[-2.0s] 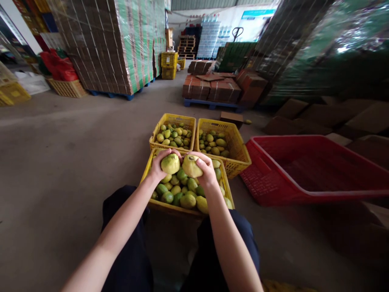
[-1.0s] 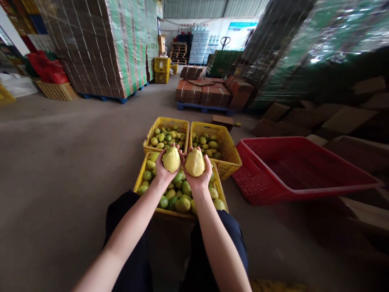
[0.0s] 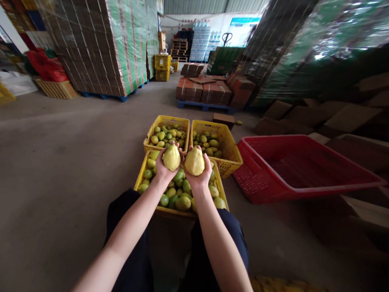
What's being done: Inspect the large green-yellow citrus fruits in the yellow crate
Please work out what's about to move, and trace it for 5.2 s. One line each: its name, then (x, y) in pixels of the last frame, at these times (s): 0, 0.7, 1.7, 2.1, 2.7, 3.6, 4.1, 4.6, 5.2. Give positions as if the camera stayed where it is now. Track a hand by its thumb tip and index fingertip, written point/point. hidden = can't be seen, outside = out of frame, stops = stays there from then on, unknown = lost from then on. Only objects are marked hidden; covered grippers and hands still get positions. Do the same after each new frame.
ridged pale yellow citrus: (171, 158) (179, 169) hidden hidden hidden hidden hidden hidden hidden
pear-shaped yellow citrus: (194, 162) (207, 163) (223, 176) (183, 213) hidden hidden hidden hidden hidden
dark green citrus: hidden hidden hidden hidden hidden (202, 154) (215, 172) (215, 165) (194, 169)
smooth round yellow citrus: hidden hidden hidden hidden hidden hidden hidden (173, 171) (169, 156)
left hand: (167, 148)/(172, 140) (177, 160)/(184, 162) (174, 182)/(171, 186) unknown
right hand: (201, 153)/(198, 145) (213, 157)/(208, 151) (228, 169)/(225, 166) (202, 172)/(199, 172) (193, 172)/(196, 170) (201, 156)/(201, 151) (212, 164)/(212, 164) (219, 160)/(214, 163) (195, 161)/(196, 162)

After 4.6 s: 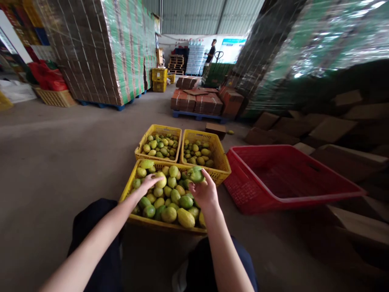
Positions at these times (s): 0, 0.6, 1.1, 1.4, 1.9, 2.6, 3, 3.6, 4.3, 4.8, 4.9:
dark green citrus: (196, 174) (176, 178) (169, 167) (168, 168) (170, 170) (171, 168) (171, 169) (158, 199) (168, 279) (169, 271) (167, 280)
smooth round yellow citrus: (160, 179) (154, 165) (150, 165) (151, 165) (152, 167) (155, 165) (155, 166) (143, 198) (143, 263) (128, 248) (125, 252)
left hand: (164, 173)/(161, 176) (145, 153)/(160, 157) (145, 151)/(155, 162) (147, 151)/(157, 161) (148, 153)/(158, 162) (151, 153)/(159, 159) (153, 154)/(160, 162) (143, 183)/(144, 187) (141, 232)/(150, 243) (127, 232)/(135, 233) (123, 235)/(129, 239)
right hand: (200, 169)/(196, 172) (176, 170)/(179, 171) (161, 170)/(171, 160) (163, 168)/(168, 162) (167, 165)/(169, 163) (171, 160)/(171, 162) (171, 160)/(170, 163) (149, 199)/(157, 193) (155, 276)/(162, 254) (176, 258)/(167, 255) (173, 266)/(168, 263)

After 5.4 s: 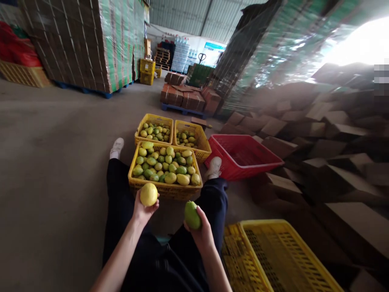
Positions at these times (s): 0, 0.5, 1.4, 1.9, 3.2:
dark green citrus: (193, 215) (186, 191) (176, 177) (173, 175) (166, 172)
smooth round yellow citrus: (149, 195) (152, 192) (158, 176) (155, 171) (148, 170)
left hand: (144, 189)/(154, 188) (147, 181)/(153, 182) (157, 164)/(161, 170) (149, 166)/(154, 164) (146, 165)/(149, 161)
right hand: (195, 204)/(189, 211) (190, 185)/(186, 186) (182, 167)/(173, 172) (180, 170)/(172, 166) (170, 164)/(167, 168)

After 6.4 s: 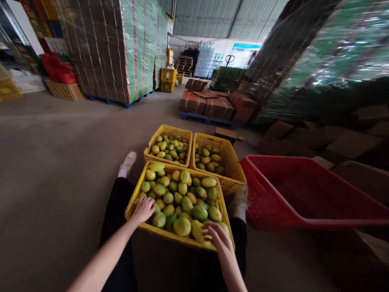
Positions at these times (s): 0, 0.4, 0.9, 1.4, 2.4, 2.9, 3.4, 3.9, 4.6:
long ridged yellow citrus: (185, 176) (186, 175) (230, 221) outside outside (188, 241) (190, 255) (193, 257) (187, 254)
light green citrus: hidden hidden hidden hidden (184, 187) (148, 222) (154, 236) (156, 245) (159, 232)
left hand: (154, 204)/(156, 205) (157, 205)/(158, 206) (155, 203)/(156, 206) (167, 195)/(171, 191) (183, 183)/(180, 186) (152, 231)/(152, 206) (162, 262)/(152, 219) (164, 271)/(153, 226) (152, 245)/(152, 219)
right hand: (206, 225)/(204, 225) (183, 174)/(189, 177) (227, 223)/(226, 219) outside outside (181, 252)/(187, 226) (175, 264)/(194, 230) (176, 267)/(196, 235) (192, 263)/(191, 236)

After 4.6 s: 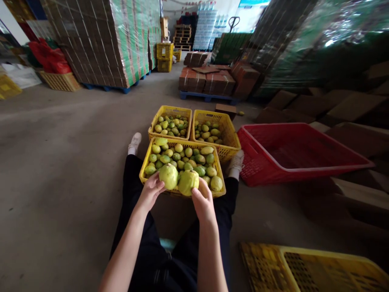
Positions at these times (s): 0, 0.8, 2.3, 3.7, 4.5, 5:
long ridged yellow citrus: (188, 182) (185, 179) (187, 186) (186, 188) (192, 192) (182, 194)
light green citrus: (168, 176) (168, 174) (167, 180) (163, 181) (160, 184) (162, 188)
left hand: (164, 180)/(163, 171) (167, 176)/(166, 169) (161, 168)/(169, 174) (157, 172)/(167, 172) (155, 176)/(156, 166) (157, 180)/(159, 171)
right hand: (192, 186)/(192, 177) (188, 181)/(187, 175) (200, 179)/(184, 177) (194, 178)/(184, 178) (200, 184)/(195, 178) (193, 186)/(187, 180)

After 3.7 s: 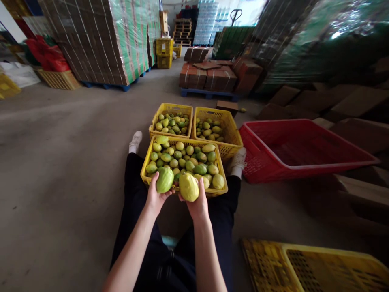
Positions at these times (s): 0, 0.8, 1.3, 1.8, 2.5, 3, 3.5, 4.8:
long ridged yellow citrus: (188, 187) (194, 190) (184, 192) (188, 192) (186, 204) (186, 190) (187, 179) (182, 189)
light green citrus: (164, 179) (162, 183) (164, 186) (161, 184) (161, 200) (164, 188) (167, 177) (163, 185)
left hand: (159, 171)/(169, 171) (157, 175)/(158, 165) (159, 179)/(160, 170) (155, 177)/(161, 171) (163, 183)/(161, 193) (162, 177)/(163, 176) (160, 176)/(165, 168) (159, 180)/(162, 173)
right hand: (196, 176)/(185, 177) (203, 182)/(197, 176) (195, 185)/(189, 178) (196, 184)/(189, 181) (193, 191)/(185, 198) (194, 179)/(187, 179) (193, 176)/(189, 175) (186, 181)/(185, 181)

